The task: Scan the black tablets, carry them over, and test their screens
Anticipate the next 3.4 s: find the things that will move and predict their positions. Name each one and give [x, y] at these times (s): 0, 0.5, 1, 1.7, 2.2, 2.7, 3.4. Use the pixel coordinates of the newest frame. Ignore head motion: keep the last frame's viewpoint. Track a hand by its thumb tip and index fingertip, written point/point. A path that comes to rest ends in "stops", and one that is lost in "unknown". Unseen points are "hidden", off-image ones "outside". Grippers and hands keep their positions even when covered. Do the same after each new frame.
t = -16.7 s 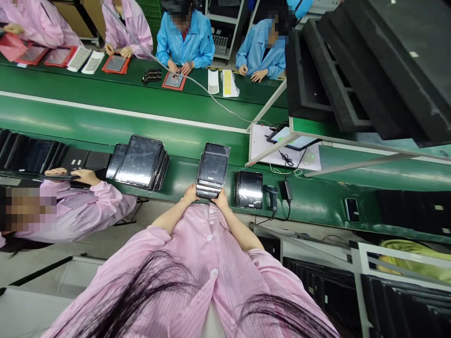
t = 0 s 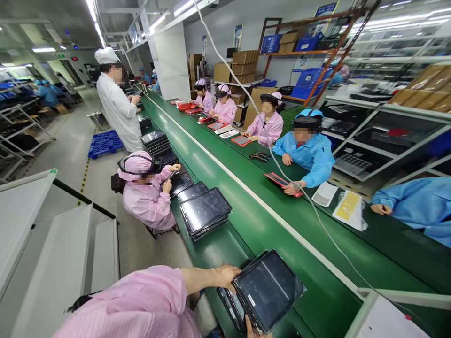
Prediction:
stack of black tablets: [264, 291] [262, 292] [257, 286] [258, 277] [257, 277] [258, 277] [250, 283]
left hand: [240, 297]/[244, 277] [240, 296]/[242, 285] [232, 290]/[230, 280] [233, 285]/[239, 270] [232, 284]/[234, 271] [231, 286]/[233, 272] [222, 284]/[225, 281]

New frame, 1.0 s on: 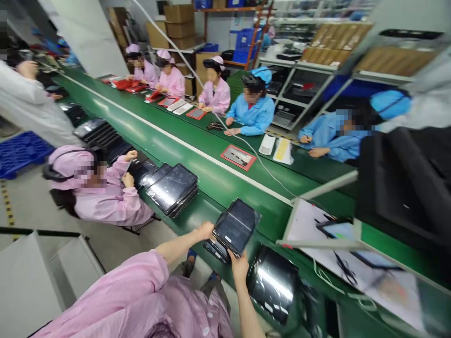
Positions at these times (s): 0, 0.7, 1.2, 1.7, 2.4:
left hand: [215, 242]/[212, 236] [215, 238]/[217, 226] [214, 238]/[214, 228] [214, 240]/[213, 229] [207, 242]/[209, 239]
right hand: [229, 247]/[237, 246] [225, 246]/[236, 239] [227, 248]/[235, 241] [224, 248]/[237, 241] [223, 255]/[232, 249]

